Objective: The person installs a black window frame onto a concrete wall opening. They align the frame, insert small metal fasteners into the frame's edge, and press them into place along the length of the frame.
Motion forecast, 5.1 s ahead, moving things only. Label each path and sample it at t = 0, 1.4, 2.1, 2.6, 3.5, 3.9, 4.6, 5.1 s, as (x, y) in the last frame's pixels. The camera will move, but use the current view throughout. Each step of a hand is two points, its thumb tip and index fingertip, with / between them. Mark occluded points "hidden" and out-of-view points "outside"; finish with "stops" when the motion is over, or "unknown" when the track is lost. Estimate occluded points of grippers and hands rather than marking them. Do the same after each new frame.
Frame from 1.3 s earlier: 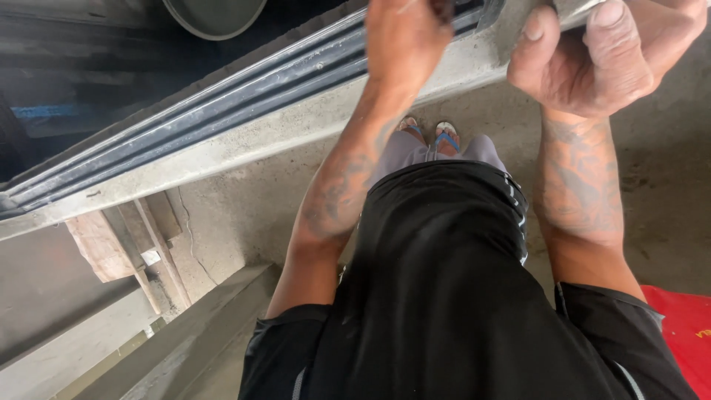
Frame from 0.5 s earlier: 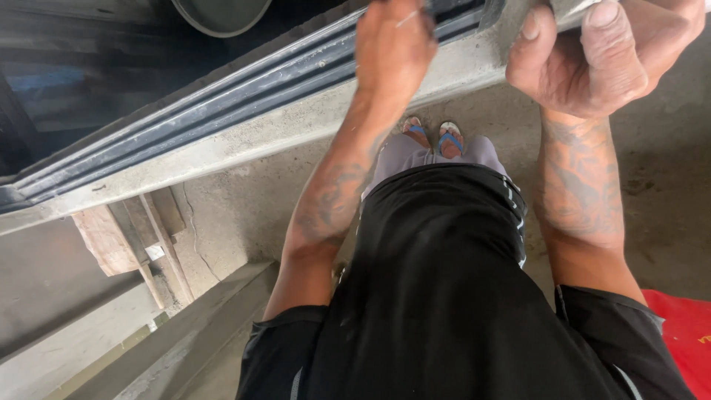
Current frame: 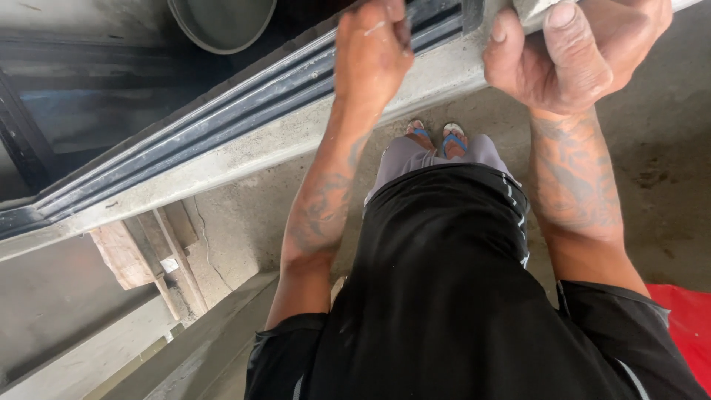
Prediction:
small metal screw: hidden hidden hidden hidden (326, 65) (324, 54) (319, 54) (316, 54)
left hand: (390, 43)/(407, 38) (441, 53)/(458, 47) (360, 86)/(371, 67) (319, 105)/(323, 83) (241, 96)/(234, 87) (237, 82)/(235, 84) stops
right hand: (509, 19)/(566, 8) (554, 11)/(575, 12) outside/(617, 1) (576, 60)/(566, 96) (329, 76)/(334, 74) (326, 68)/(329, 65) (320, 71)/(325, 66) (317, 64)/(326, 65)

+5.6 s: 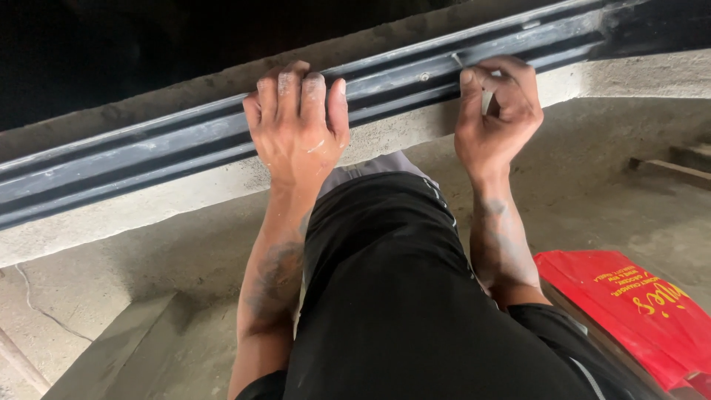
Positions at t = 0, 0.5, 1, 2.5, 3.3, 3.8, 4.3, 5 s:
small metal screw: (458, 61) (456, 60) (454, 61) (414, 143) (446, 58) (447, 60) (444, 59) (440, 58)
left hand: (337, 79)/(316, 84) (334, 78)/(315, 85) (337, 79)/(316, 86) (412, 146)/(418, 136) (431, 66)/(426, 84) (430, 68)/(426, 80) stops
right hand: (467, 71)/(467, 74) (466, 67)/(465, 76) (459, 68)/(461, 82) (415, 141)/(416, 135) (518, 57)/(514, 50) stops

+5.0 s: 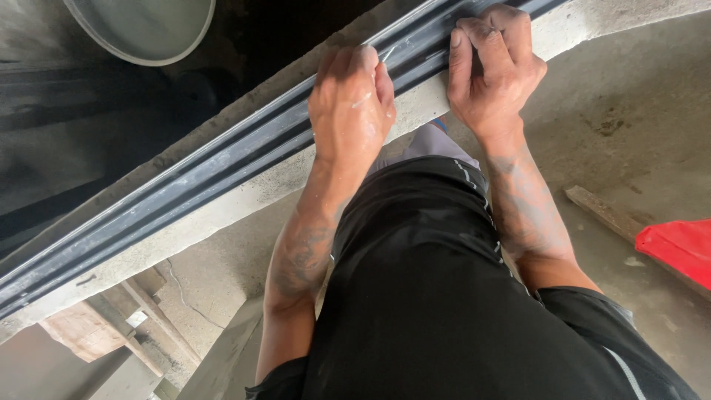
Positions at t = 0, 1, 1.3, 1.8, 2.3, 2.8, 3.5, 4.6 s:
small metal screw: (387, 54) (398, 49) (399, 50) (376, 67) (292, 184) (238, 216) (210, 255) hidden
left hand: (379, 68)/(376, 77) (388, 64)/(382, 71) (386, 65)/(383, 73) (363, 87)/(362, 92) (285, 190)/(290, 199) (234, 227)/(238, 232) (211, 260)/(211, 256) (505, 32)/outside
right hand: (463, 29)/(460, 26) (470, 30)/(464, 24) (495, 41)/(490, 32) (507, 35)/(498, 23) (423, 100)/(393, 66) (395, 123)/(388, 82) (250, 248)/(236, 224) (585, 37)/(577, 49)

